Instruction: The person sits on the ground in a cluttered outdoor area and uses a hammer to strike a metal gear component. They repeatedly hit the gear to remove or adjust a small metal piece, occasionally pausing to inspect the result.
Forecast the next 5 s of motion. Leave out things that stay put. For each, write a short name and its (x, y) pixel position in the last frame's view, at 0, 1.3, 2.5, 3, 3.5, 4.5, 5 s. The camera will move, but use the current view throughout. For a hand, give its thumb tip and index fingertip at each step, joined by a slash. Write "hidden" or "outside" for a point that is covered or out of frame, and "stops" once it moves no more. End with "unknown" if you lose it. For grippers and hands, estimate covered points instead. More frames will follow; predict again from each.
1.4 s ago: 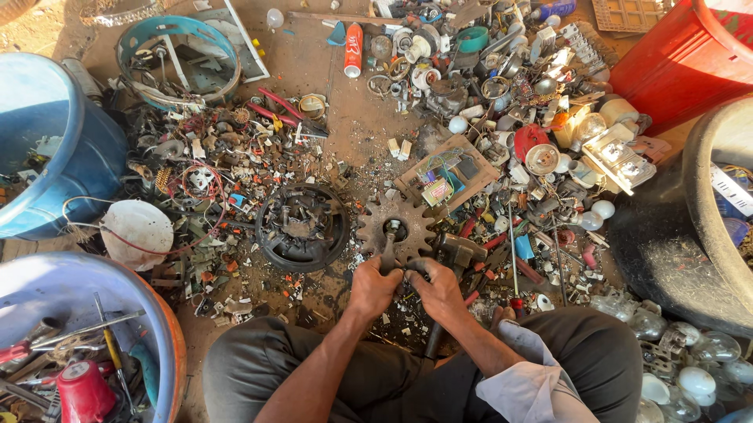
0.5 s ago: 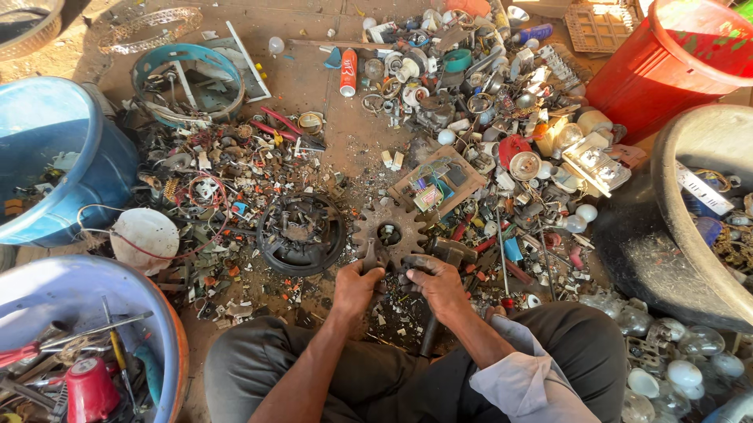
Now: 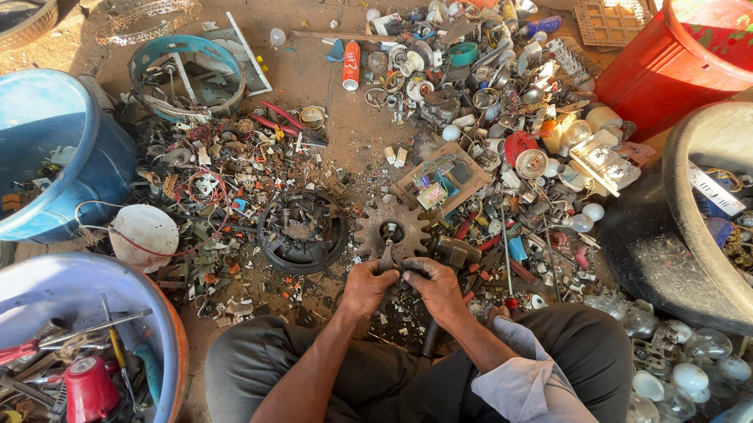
steel hammer with dark handle: (447, 286) (447, 286) (447, 286) (447, 286) (447, 286) (435, 267) (407, 262)
flat rusty metal piece: (386, 260) (263, 238) hidden hidden hidden hidden hidden
left hand: (398, 272)/(399, 272) (274, 233)/(277, 231) (355, 306)/(353, 302) (376, 307)/(371, 301) (382, 266)/(382, 261) (369, 255)/(369, 253) (369, 253)/(368, 250)
right hand: (405, 276)/(402, 266) (328, 226)/(329, 221) (744, 414)/(751, 400) (521, 316)/(521, 304) (395, 264)/(395, 258) (422, 281)/(433, 266) (401, 286)/(415, 257)

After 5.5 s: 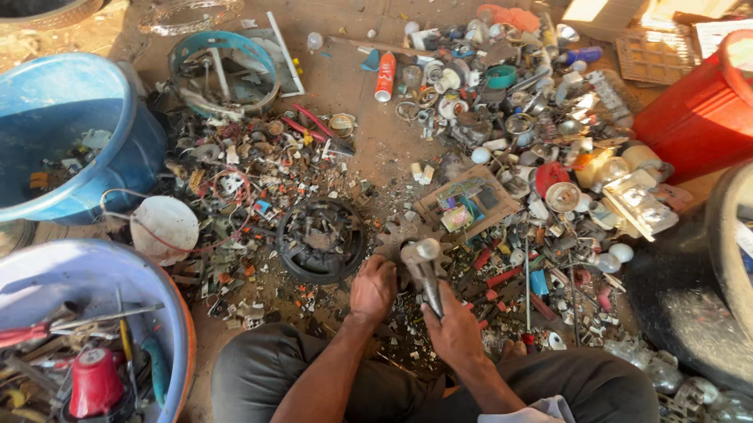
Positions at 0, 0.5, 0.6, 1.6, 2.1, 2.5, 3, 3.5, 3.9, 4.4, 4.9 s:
steel hammer with dark handle: (428, 280) (454, 287) (453, 285) (418, 242) (400, 219) (471, 299) (452, 286) (442, 287) stops
left hand: (390, 265)/(391, 265) (387, 262)/(385, 260) (395, 275)/(395, 271) (625, 326)/(617, 307) (511, 302)/(508, 286) (392, 246)/(390, 245) (350, 225)/(352, 214) (377, 252)/(383, 247) (399, 259)/(401, 242) (405, 260)/(407, 246) (381, 297)/(382, 288)
right hand: (423, 305)/(436, 276) (441, 294)/(444, 285) (444, 287)/(444, 282) (447, 280)/(450, 277) (455, 288)/(453, 284) (461, 292)/(461, 289) (445, 297)/(454, 289) (434, 298)/(442, 291) (436, 300)/(438, 296) stops

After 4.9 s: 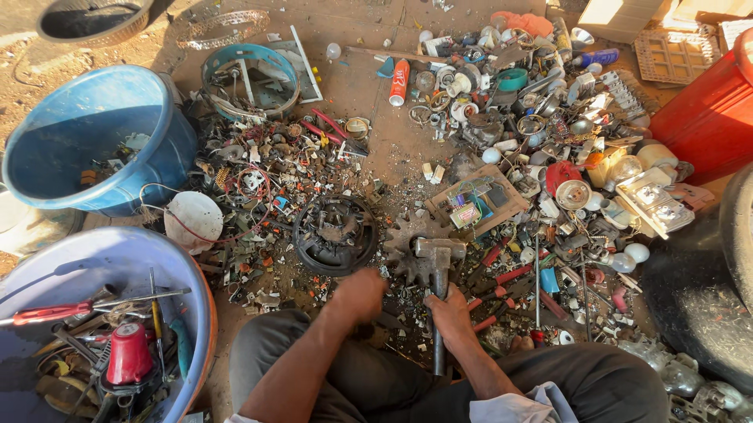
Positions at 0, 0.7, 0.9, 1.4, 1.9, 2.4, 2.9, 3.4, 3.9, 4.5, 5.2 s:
steel hammer with dark handle: (440, 288) (438, 286) (438, 284) (438, 283) (438, 281) (438, 281) (437, 282) (436, 281) (437, 281) (433, 279) (447, 267)
flat rusty metal piece: (382, 318) (373, 239) (387, 232) (386, 226) (386, 223) (385, 222) (399, 243) (391, 242) (399, 240) (384, 235) (387, 240)
left hand: (378, 294)/(380, 286) (382, 244)/(385, 235) (395, 240)/(393, 234) (396, 232)/(392, 226) (399, 233)/(392, 227) (393, 231)/(389, 225) (400, 254)/(399, 247) (397, 250)/(393, 250) (400, 255)/(395, 242) (388, 246)/(387, 245) (395, 251)/(389, 254)
right hand: (428, 298)/(431, 293) (426, 296)/(431, 291) (426, 296)/(431, 291) (425, 296)/(430, 294) (425, 294)/(430, 290) (424, 293)/(430, 290) (423, 294)/(428, 290) (422, 292)/(428, 289) (422, 292)/(428, 288) (431, 279)/(428, 287) (436, 281)/(446, 268)

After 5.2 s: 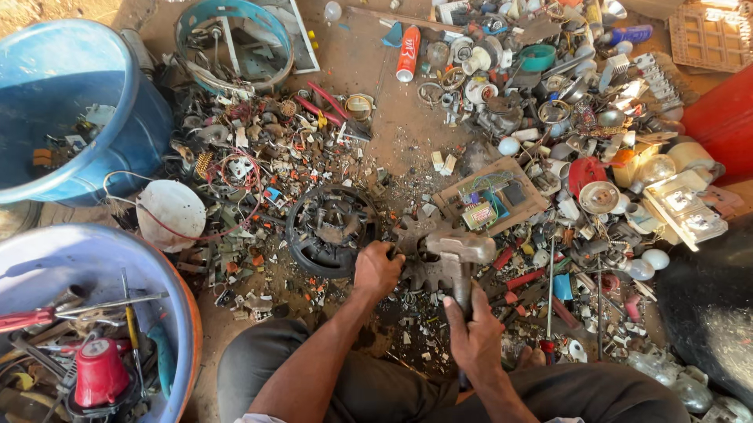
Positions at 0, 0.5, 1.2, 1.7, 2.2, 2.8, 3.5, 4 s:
left hand: (400, 260)/(394, 263) (397, 253)/(395, 250) (397, 249)/(394, 235) (398, 253)/(395, 233) (399, 252)/(396, 233) (396, 251)/(389, 243) (385, 244)/(381, 238) (392, 238)/(388, 235)
right hand: (449, 303)/(459, 286) (453, 301)/(460, 288) (444, 296)/(449, 289) (442, 295)/(447, 289) (443, 295)/(447, 290) (441, 296)/(444, 291) (438, 317)/(451, 308) (440, 319)/(449, 303)

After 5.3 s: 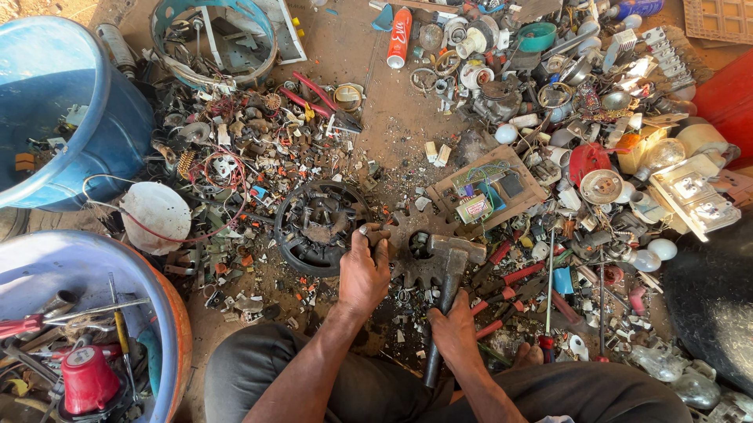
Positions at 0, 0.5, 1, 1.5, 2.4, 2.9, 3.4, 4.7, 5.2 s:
steel hammer with dark handle: (448, 289) (448, 290) (447, 290) (447, 290) (448, 290) (448, 290) (446, 290) (420, 276) (422, 270)
left hand: (383, 242)/(376, 229) (387, 244)/(383, 231) (386, 244)/(379, 231) (384, 243)/(374, 230) (385, 242)/(378, 238) (392, 245)/(383, 236) (394, 247)/(383, 243) (378, 254)/(371, 249) (379, 259)/(369, 251)
right hand: (433, 311)/(444, 304) (431, 311)/(443, 303) (432, 311)/(444, 304) (432, 311)/(444, 303) (432, 311)/(443, 302) (431, 311)/(443, 303) (430, 310)/(444, 298) (422, 306)/(437, 270) (428, 296)/(444, 263)

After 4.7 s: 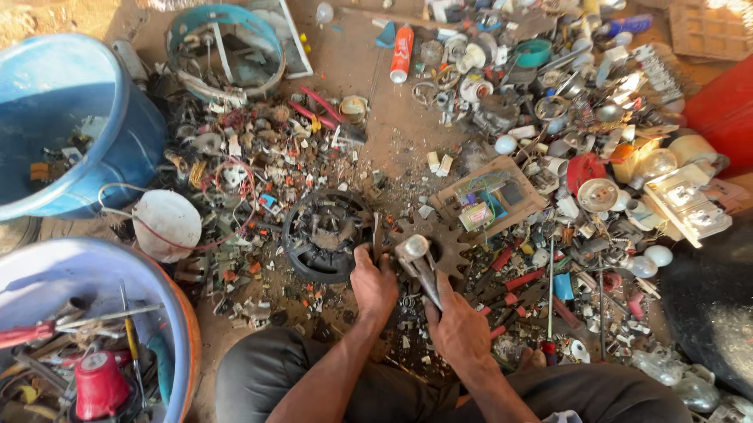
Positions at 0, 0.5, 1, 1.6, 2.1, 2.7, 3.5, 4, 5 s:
steel hammer with dark handle: (425, 276) (427, 269) (454, 277) (451, 284) (452, 283) (448, 279) (447, 280) (441, 280) (439, 281)
flat rusty metal piece: (378, 237) (381, 237) (395, 247) (391, 241) (396, 231) (398, 236) (392, 235) (394, 254) (407, 256)
left hand: (384, 255)/(377, 251) (385, 260)/(376, 252) (395, 260)/(388, 252) (393, 254)/(393, 246) (409, 241)/(409, 222) (407, 241)/(408, 245) (400, 238)/(408, 242) (397, 261)/(399, 253) (406, 272)/(401, 260)
right hand: (428, 305)/(442, 270) (434, 294)/(449, 263) (445, 296)/(459, 271) (442, 295)/(449, 277) (440, 290)/(447, 275) (437, 287)/(439, 279) (436, 290)/(442, 277) (438, 306)/(451, 280) (436, 312)/(451, 283)

